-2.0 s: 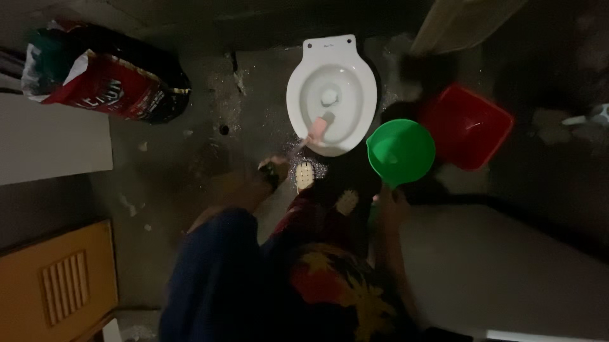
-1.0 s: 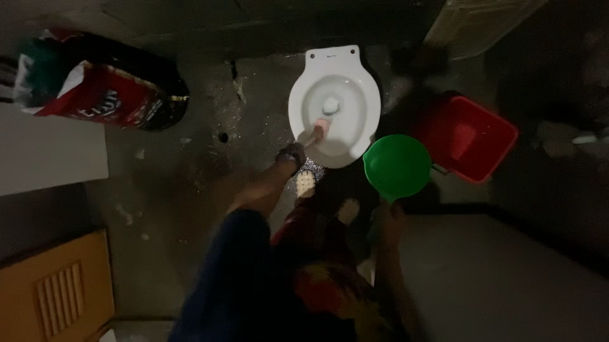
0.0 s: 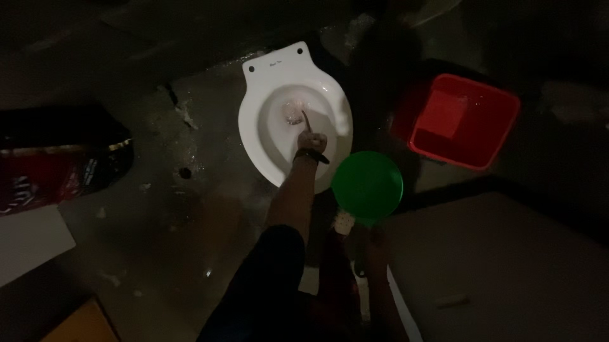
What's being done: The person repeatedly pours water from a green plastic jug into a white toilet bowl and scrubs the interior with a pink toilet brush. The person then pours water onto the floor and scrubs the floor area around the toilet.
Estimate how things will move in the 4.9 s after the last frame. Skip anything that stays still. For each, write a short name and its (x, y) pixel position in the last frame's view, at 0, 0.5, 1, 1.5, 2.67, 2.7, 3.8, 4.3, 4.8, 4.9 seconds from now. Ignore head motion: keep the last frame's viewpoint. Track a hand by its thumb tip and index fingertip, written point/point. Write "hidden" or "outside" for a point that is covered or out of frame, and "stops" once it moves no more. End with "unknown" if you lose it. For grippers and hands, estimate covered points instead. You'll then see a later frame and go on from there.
pink toilet brush: (303, 118) (296, 124) (297, 120) (288, 116) (293, 115) (292, 113) (281, 118) (280, 115) (291, 118) (290, 118)
green plastic water dipper: hidden hidden hidden hidden hidden hidden (359, 108) (372, 68) (370, 94) (370, 98)
left hand: (323, 140)/(314, 139) (298, 146)/(292, 143) (308, 146)/(304, 144) (274, 134)/(270, 129) (298, 145)/(292, 139) (298, 145)/(292, 139) (279, 150)/(277, 148) (272, 132)/(270, 131) (292, 139)/(291, 139) (286, 146)/(286, 145)

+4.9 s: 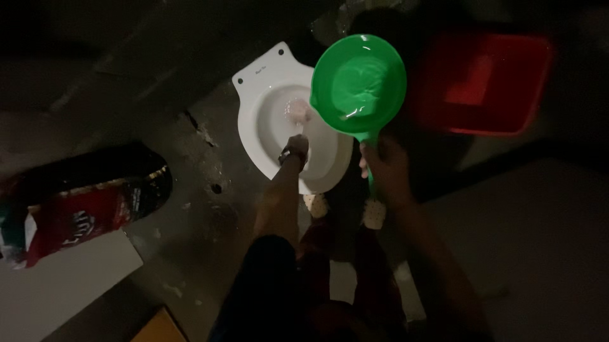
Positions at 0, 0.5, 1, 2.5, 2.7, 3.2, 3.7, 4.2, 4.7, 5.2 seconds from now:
pink toilet brush: (301, 120) (282, 117) (297, 114) (301, 122) (297, 119) (285, 121) (294, 112) (300, 115) (281, 111) (299, 130)
green plastic water dipper: (359, 85) (365, 107) (376, 111) (382, 126) (383, 128) (385, 135) (386, 133) (390, 132) (383, 134) (383, 144)
left hand: (302, 148)/(302, 147) (263, 139)/(265, 138) (294, 121)/(297, 114) (286, 140)/(295, 139) (290, 142)/(298, 140) (272, 137)/(271, 140) (301, 129)/(297, 132) (314, 143)/(312, 146) (262, 113)/(271, 113) (287, 145)/(293, 151)
right hand: (363, 143)/(362, 145) (369, 162)/(369, 165) (371, 165)/(369, 166) (378, 175)/(375, 182) (379, 175)/(374, 182) (379, 178)/(377, 188) (382, 180)/(382, 181) (386, 187)/(385, 185) (380, 186)/(379, 195) (378, 189)/(375, 201)

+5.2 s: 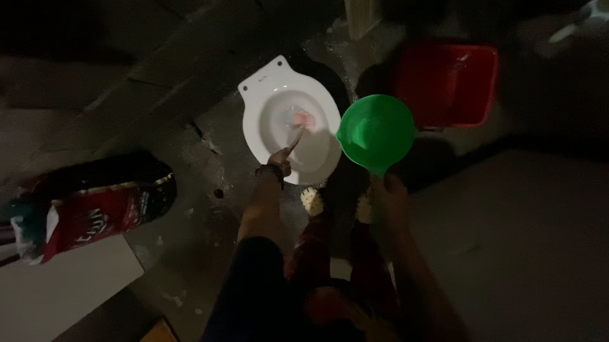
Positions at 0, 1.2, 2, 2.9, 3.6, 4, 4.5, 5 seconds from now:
pink toilet brush: (298, 131) (281, 156) (291, 158) (297, 130) (301, 160) (314, 155) (307, 166) (283, 154)
green plastic water dipper: (376, 133) (344, 133) (355, 146) (364, 138) (372, 143) (355, 140) (348, 149) (351, 155)
left hand: (288, 146)/(293, 151) (260, 171)/(267, 173) (286, 186)/(284, 177) (316, 145)/(313, 142) (299, 178)/(297, 175) (309, 183)/(308, 179) (312, 180)/(311, 176) (287, 166)/(284, 162)
right hand: (373, 172)/(371, 183) (342, 168)/(349, 166) (352, 178)/(356, 177) (366, 179)/(370, 184) (372, 184)/(377, 182) (358, 177)/(360, 175) (354, 183)/(355, 189) (360, 190)/(365, 203)

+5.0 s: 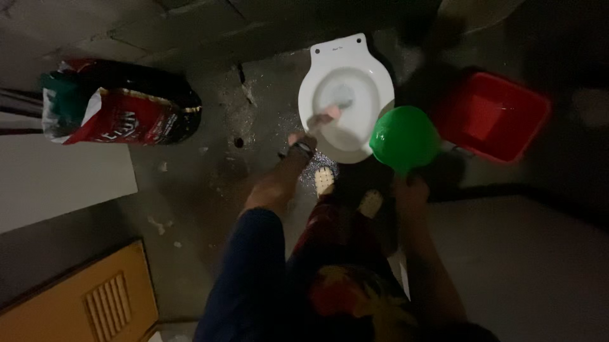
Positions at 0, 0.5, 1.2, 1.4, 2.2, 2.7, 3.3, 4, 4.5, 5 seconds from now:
pink toilet brush: (323, 121) (326, 86) (330, 94) (332, 94) (350, 84) (352, 87) (355, 86) (352, 89) (342, 91) (337, 92)
green plastic water dipper: (403, 139) (388, 101) (402, 100) (402, 84) (536, 94) (549, 94) (518, 83) (497, 56) (445, 63) (454, 85)
left hand: (323, 133)/(321, 129) (316, 113)/(315, 109) (321, 124)/(317, 109) (321, 125)/(318, 108) (334, 117)/(336, 100) (332, 122)/(327, 110) (340, 120)/(334, 109) (339, 113)/(335, 108) (339, 114)/(337, 110) (330, 124)/(328, 117)
right hand: (401, 174)/(399, 188) (378, 141)/(379, 145) (380, 144)/(389, 142) (384, 137)/(389, 136) (510, 122)/(516, 123) (512, 84)/(515, 86) (518, 102)/(517, 107) (478, 101)/(471, 105) (427, 109)/(429, 116) (435, 123)/(430, 122)

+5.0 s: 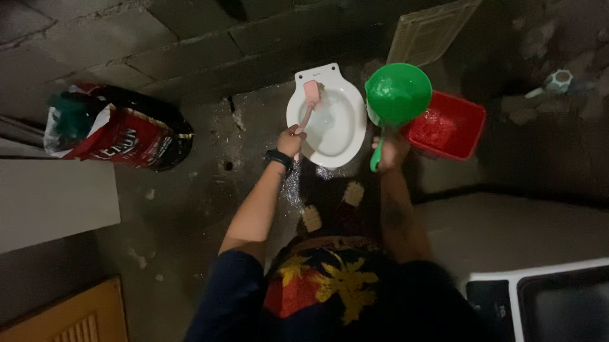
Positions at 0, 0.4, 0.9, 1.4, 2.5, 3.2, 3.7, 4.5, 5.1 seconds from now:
pink toilet brush: (308, 108) (309, 131) (333, 155) (301, 142) (302, 93) (305, 84) (313, 79) (306, 143) (342, 147)
green plastic water dipper: (398, 95) (396, 121) (399, 124) (384, 117) (382, 119) (375, 118) (361, 77) (388, 132) (396, 146)
left hand: (303, 135)/(302, 131) (307, 156)/(304, 150) (329, 180)/(328, 174) (301, 175)/(295, 165) (306, 126)/(300, 116) (307, 116)/(304, 105) (309, 107)/(306, 101) (305, 167)/(303, 162) (334, 161)/(334, 163)
right hand: (388, 125)/(385, 126) (388, 150)/(383, 156) (392, 151)/(387, 157) (381, 147)/(381, 153) (378, 146)/(376, 158) (373, 146)/(372, 159) (359, 111)/(360, 114) (385, 155)/(384, 169) (391, 171)/(387, 175)

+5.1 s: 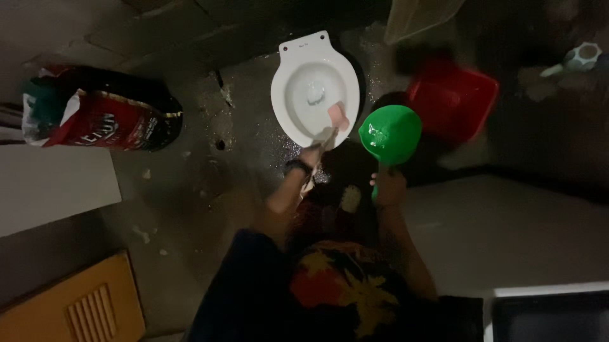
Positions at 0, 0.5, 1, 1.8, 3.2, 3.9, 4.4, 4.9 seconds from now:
pink toilet brush: (333, 131) (342, 124) (340, 137) (280, 130) (280, 111) (279, 74) (308, 41) (313, 61)
green plastic water dipper: (390, 135) (383, 140) (376, 143) (337, 125) (338, 114) (353, 108) (366, 111) (376, 128)
left hand: (324, 147)/(324, 148) (336, 140)/(340, 143) (330, 153)/(332, 156) (286, 159)/(289, 160) (290, 134)/(290, 124) (285, 104)/(279, 96) (306, 79)/(306, 71) (295, 83)/(296, 70)
right hand: (382, 164)/(378, 168) (378, 167)/(376, 177) (373, 170)/(372, 181) (345, 156)/(347, 162) (347, 134)/(351, 146) (360, 136)/(359, 150) (365, 142)/(363, 156) (371, 159)/(368, 170)

